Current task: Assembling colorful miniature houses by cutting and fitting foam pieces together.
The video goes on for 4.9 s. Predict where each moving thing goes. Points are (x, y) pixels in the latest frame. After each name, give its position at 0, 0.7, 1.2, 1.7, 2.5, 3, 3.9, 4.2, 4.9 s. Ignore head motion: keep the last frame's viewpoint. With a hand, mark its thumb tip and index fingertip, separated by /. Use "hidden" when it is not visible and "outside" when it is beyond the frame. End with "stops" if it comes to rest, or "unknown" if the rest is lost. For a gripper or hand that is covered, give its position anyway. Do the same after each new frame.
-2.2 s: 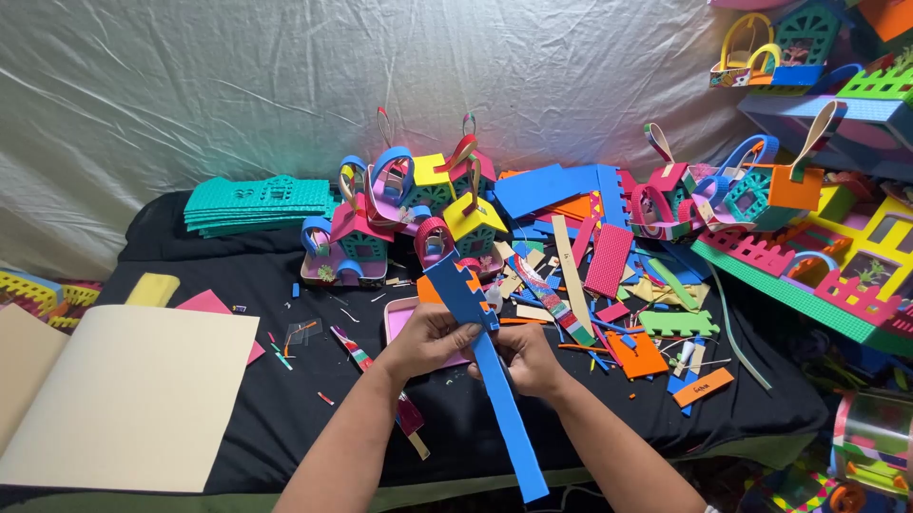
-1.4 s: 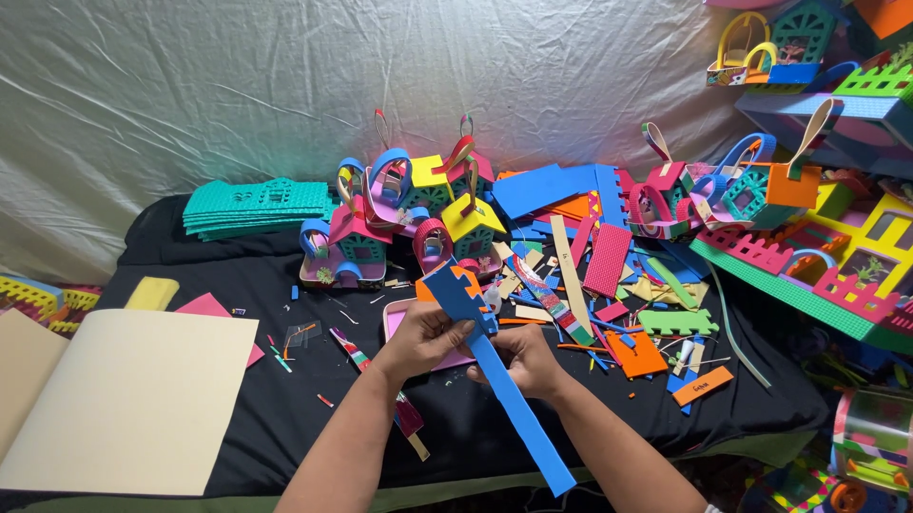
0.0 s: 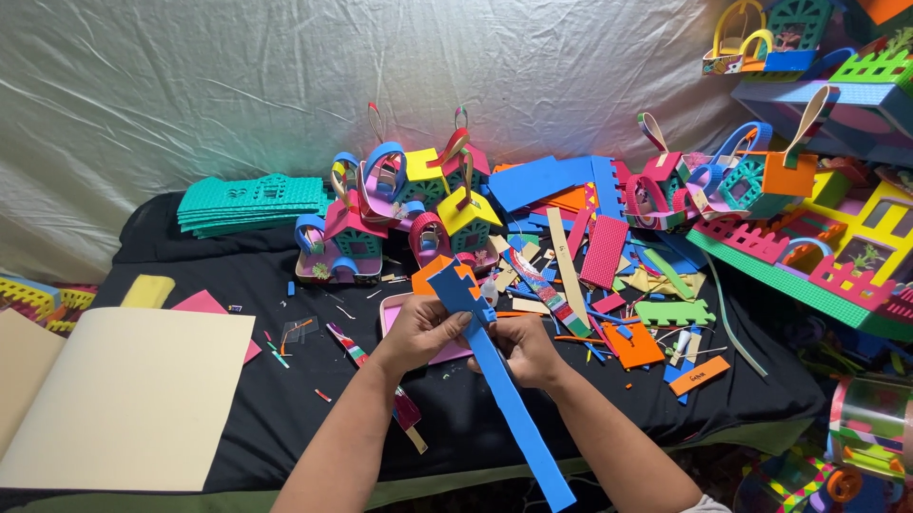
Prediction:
long blue foam strip: (502, 388) (496, 395) (508, 396) (509, 401) (511, 401) (504, 409) (505, 413) (501, 413) (510, 412)

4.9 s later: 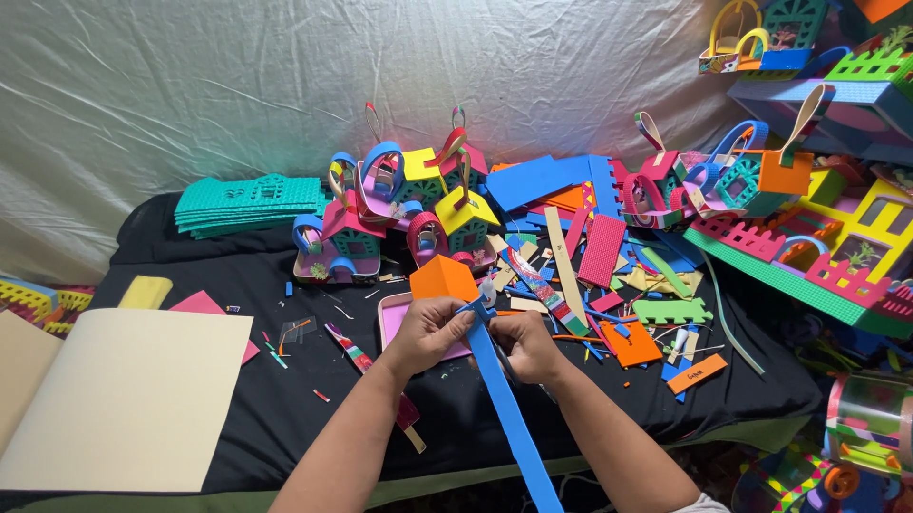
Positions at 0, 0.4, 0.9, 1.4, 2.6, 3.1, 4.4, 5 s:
long blue foam strip: (508, 412) (503, 410) (502, 413) (517, 340) (463, 402) (431, 411) (495, 312) (516, 325)
dark-handled scissors: (494, 339) (497, 345) (499, 345) (533, 313) (544, 358) (488, 385) (515, 327) (594, 298)
left hand: (475, 312)/(481, 325) (476, 315)/(485, 326) (480, 317)/(486, 330) (412, 273)/(423, 273) (389, 306)/(364, 309) (381, 321)/(370, 326) (491, 329)/(499, 325) (489, 346)/(486, 323)
right hand: (460, 360)/(481, 355) (463, 363)/(488, 359) (467, 358)/(489, 358) (529, 326)/(494, 314) (518, 391)/(502, 361) (496, 405)/(482, 382) (477, 344)/(485, 302) (565, 316)/(560, 293)

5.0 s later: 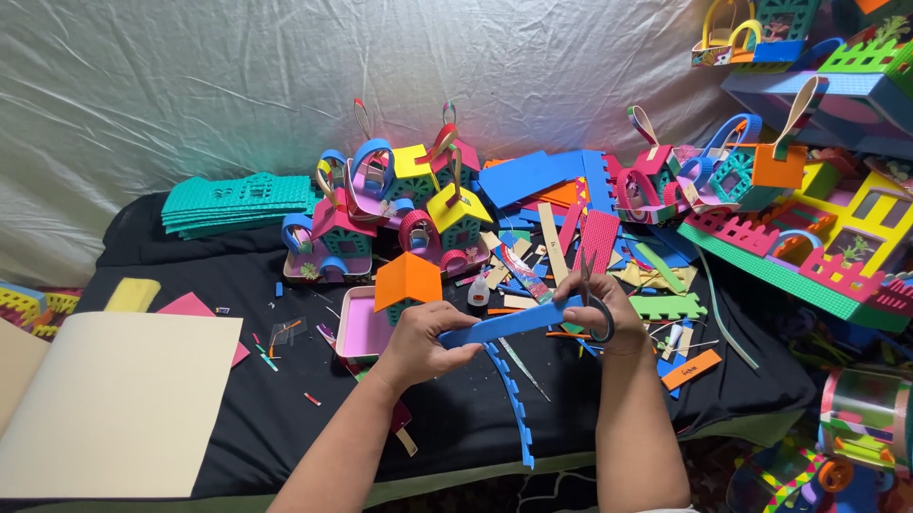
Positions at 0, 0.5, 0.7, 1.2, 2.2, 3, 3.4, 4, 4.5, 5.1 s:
long blue foam strip: (511, 323) (511, 277) (493, 283) (472, 282) (503, 302) (501, 335) (477, 369) (251, 272) (264, 248) (298, 268)
dark-handled scissors: (589, 295) (600, 279) (542, 308) (507, 312) (602, 297) (567, 315) (557, 302) (571, 290) (563, 288) (556, 295)
left hand: (483, 345)/(481, 321) (466, 324)/(469, 291) (477, 327)/(484, 305) (489, 330)/(488, 300) (450, 327)/(460, 303) (483, 350)/(498, 321) (453, 371)/(478, 347) (262, 267)/(249, 254) (284, 243)/(272, 227) (326, 268)/(310, 238)
right hand: (560, 313)/(555, 290) (567, 292)/(570, 268) (515, 340)/(512, 312) (475, 337)/(483, 318) (570, 320)/(579, 288) (539, 351)/(532, 316) (545, 336)/(521, 299) (556, 308)/(538, 278) (547, 313)/(529, 283) (532, 316)/(524, 288)

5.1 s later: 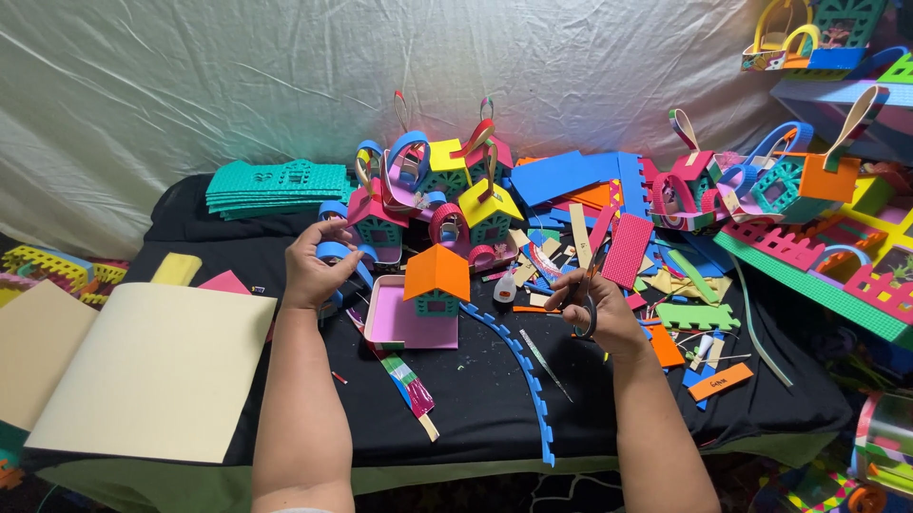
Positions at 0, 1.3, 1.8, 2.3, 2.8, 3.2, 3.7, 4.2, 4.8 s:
long blue foam strip: (334, 252) (453, 271) (444, 276) (449, 279) stops
dark-handled scissors: (586, 295) (575, 284) (514, 323) stops
left hand: (359, 254)/(347, 224) (529, 276)/(527, 278) (500, 277)/(495, 275) (507, 280)/(503, 269) (511, 284)/(508, 272) (504, 281)/(499, 272) (505, 280)/(501, 280) (507, 281)/(502, 277) (512, 285)/(509, 291)
right hand: (560, 314)/(553, 286) (544, 289)/(554, 248) (478, 325)/(481, 311) (480, 327)/(485, 320) (478, 329)/(489, 326) (486, 318)/(489, 314) (481, 327)/(487, 316) (480, 324)/(484, 318) (484, 323)/(491, 327)

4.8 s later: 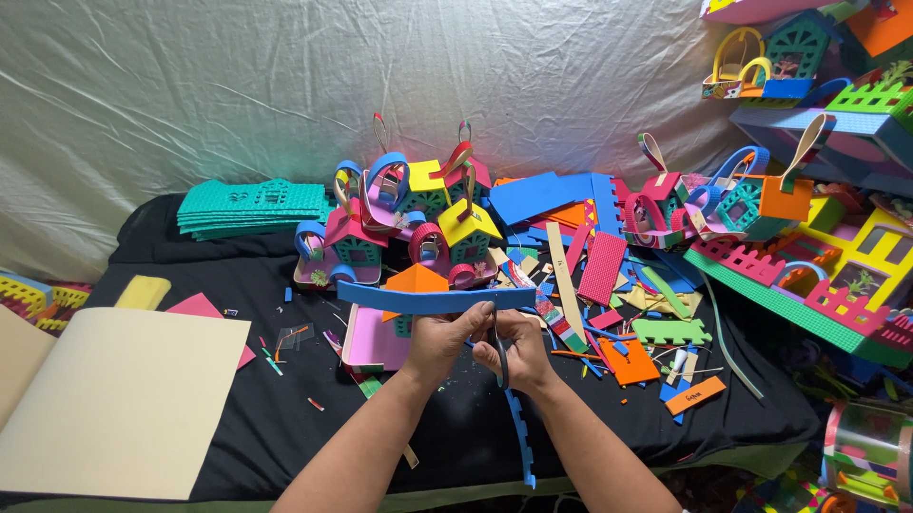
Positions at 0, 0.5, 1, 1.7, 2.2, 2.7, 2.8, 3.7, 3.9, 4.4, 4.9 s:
long blue foam strip: (434, 302) (431, 303) (432, 303) (428, 303) (425, 303) (429, 301) (428, 301) (418, 298) (415, 299) (387, 275) (460, 296)
dark-handled scissors: (499, 345) (499, 346) (497, 346) (496, 344) (493, 342) (495, 338) (494, 337) (497, 340) (496, 340) (556, 343) (557, 353)
left hand: (493, 305)/(490, 311) (490, 303)/(487, 313) (488, 305)/(486, 309) (490, 297)/(488, 313) (491, 296)/(486, 314) (494, 304)/(485, 320) (492, 304)/(484, 320) (494, 308)/(481, 326) (495, 307)/(480, 327) (467, 329)/(465, 324) (501, 372)/(484, 379)
right hand: (466, 344)/(473, 347) (467, 345)/(477, 347) (467, 350)/(475, 348) (470, 349)/(475, 345) (468, 352)/(476, 349) (470, 353)/(479, 351) (469, 352)/(482, 351) (474, 350)/(481, 350) (468, 351)/(484, 351) (562, 384)/(566, 345) (471, 361)/(480, 294)

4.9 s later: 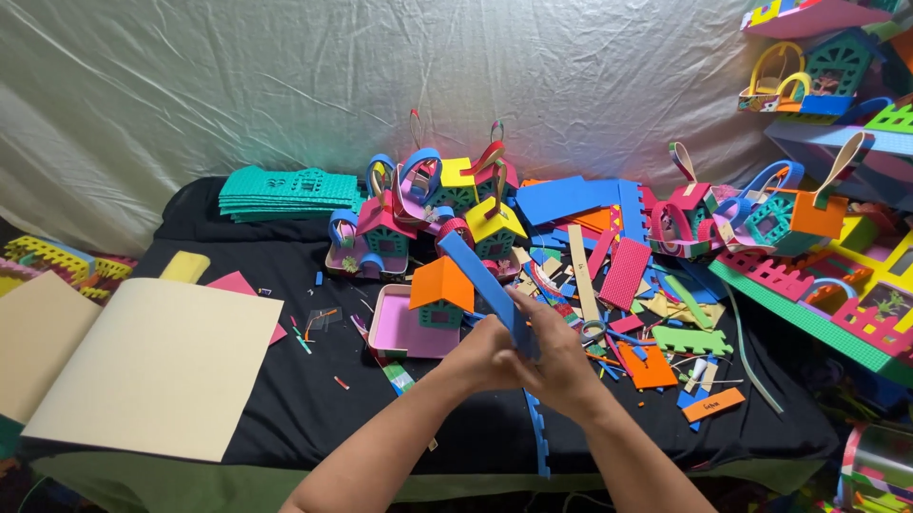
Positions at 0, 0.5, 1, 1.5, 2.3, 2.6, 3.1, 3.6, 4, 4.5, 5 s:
long blue foam strip: (488, 288) (591, 273) (514, 327) (614, 244) (459, 309) (461, 322) (449, 323) (449, 324) (459, 325) stops
toothed blue foam edge strip: (535, 413) (535, 413) (571, 393) (614, 323) stops
orange-roofed foam house on pink base: (427, 311) (427, 311) (433, 320) (499, 360) (489, 374) stops
left hand: (523, 364)/(506, 370) (398, 322)/(380, 319) (368, 329)/(368, 322) (447, 354)/(425, 340) (448, 348)/(452, 326) (457, 352)/(453, 325) (456, 360)/(450, 337) (451, 356)/(452, 330) (457, 361)/(457, 329) (458, 349)/(461, 338) (459, 352)/(453, 344)
right hand: (496, 351)/(509, 287) (572, 292)/(563, 272) (531, 355)/(527, 330) (635, 270)/(639, 250) (460, 321)/(451, 290) (467, 341)/(469, 310) (450, 335)/(446, 309) (465, 351)/(464, 320) (470, 340)/(464, 312) (470, 337)/(460, 315) (472, 334)/(455, 309)

